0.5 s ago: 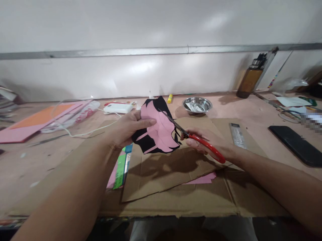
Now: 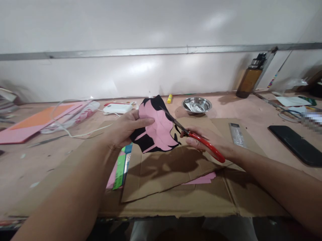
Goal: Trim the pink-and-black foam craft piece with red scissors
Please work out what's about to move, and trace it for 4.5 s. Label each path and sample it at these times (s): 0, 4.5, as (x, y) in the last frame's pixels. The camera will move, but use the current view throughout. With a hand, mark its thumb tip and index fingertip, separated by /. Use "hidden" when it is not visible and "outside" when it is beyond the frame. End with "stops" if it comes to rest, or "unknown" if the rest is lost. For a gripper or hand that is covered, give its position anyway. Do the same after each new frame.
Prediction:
left hand: (156, 123)/(153, 125) (162, 125)/(160, 123)

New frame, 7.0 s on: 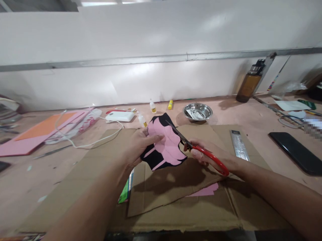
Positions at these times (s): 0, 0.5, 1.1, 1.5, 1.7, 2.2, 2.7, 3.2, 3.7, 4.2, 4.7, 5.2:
pink-and-black foam craft piece: (164, 143) (165, 143) (165, 144) (166, 144) (164, 142) (152, 134) (160, 140) (164, 142) (165, 143) (165, 143) (165, 143) (166, 140)
left hand: (167, 136)/(166, 132) (170, 138)/(168, 132) (169, 138)/(167, 132) (169, 138)/(167, 133) (168, 136)/(166, 130) (156, 131)/(152, 126) (164, 134)/(163, 129) (168, 137)/(167, 131) (170, 138)/(168, 132) (170, 138)/(168, 132) (170, 138)/(167, 131) (169, 135)/(167, 135)

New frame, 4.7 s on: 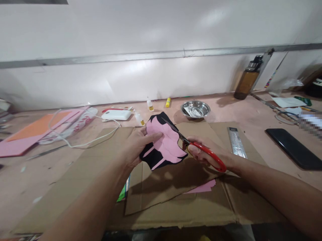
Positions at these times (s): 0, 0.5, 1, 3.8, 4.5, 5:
pink-and-black foam craft piece: (162, 141) (162, 138) (165, 143) (168, 145) stops
left hand: (167, 135)/(164, 129) (166, 132)/(164, 133) (169, 135)/(168, 136) (173, 134)/(170, 139) stops

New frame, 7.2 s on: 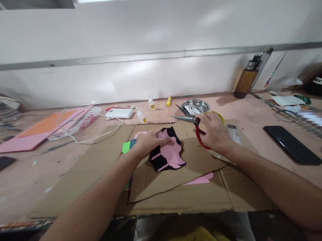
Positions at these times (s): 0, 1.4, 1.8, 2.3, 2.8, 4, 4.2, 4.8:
pink-and-black foam craft piece: (167, 150) (172, 157) stops
scissors with red and yellow handles: (198, 122) (185, 134) (179, 133) (190, 147) (191, 154) (186, 161) (175, 152) (159, 140)
left hand: (172, 142)/(165, 141) (184, 130)/(189, 132) (181, 129)/(183, 132) (193, 140)/(192, 147) (192, 146)/(193, 155) (189, 151)/(187, 160) (176, 142)/(177, 147) (159, 133)/(164, 133)
right hand: (198, 127)/(196, 119) (183, 145)/(179, 133) (179, 148)/(180, 127) (188, 134)/(188, 137) (189, 132)/(194, 143) (191, 129)/(193, 141) (195, 114)/(196, 118) (187, 109)/(188, 106)

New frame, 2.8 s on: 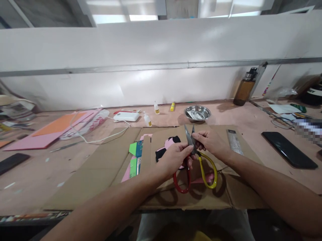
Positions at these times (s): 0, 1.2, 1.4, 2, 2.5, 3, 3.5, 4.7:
scissors with red and yellow handles: (194, 155) (189, 160) (180, 151) (165, 141) (172, 146) (176, 156) (177, 153) (120, 150)
left hand: (195, 147)/(196, 155) (193, 151)/(191, 159) (181, 142)/(182, 147) (165, 134)/(169, 135) (172, 138)/(172, 144) (178, 147)/(178, 154) (179, 143)/(180, 150) (115, 143)/(125, 143)
right hand: (192, 134)/(196, 145) (194, 132)/(195, 143) (197, 119)/(198, 123) (189, 114)/(190, 112) (173, 126)/(173, 128) (174, 129)/(182, 136) (174, 127)/(174, 130) unknown

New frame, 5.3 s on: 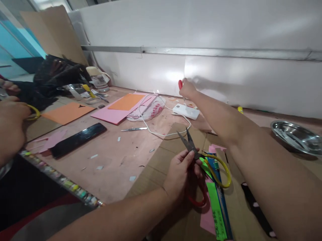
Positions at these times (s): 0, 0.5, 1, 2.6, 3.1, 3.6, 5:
scissors with red and yellow handles: (197, 161) (205, 161) outside outside outside outside outside
red utility knife: (182, 87) (248, 85) outside hidden outside outside outside
left hand: (197, 152)/(200, 151) (208, 154)/(209, 153) outside outside outside outside outside
right hand: (178, 91)/(177, 81) (244, 95)/(245, 87) outside unknown

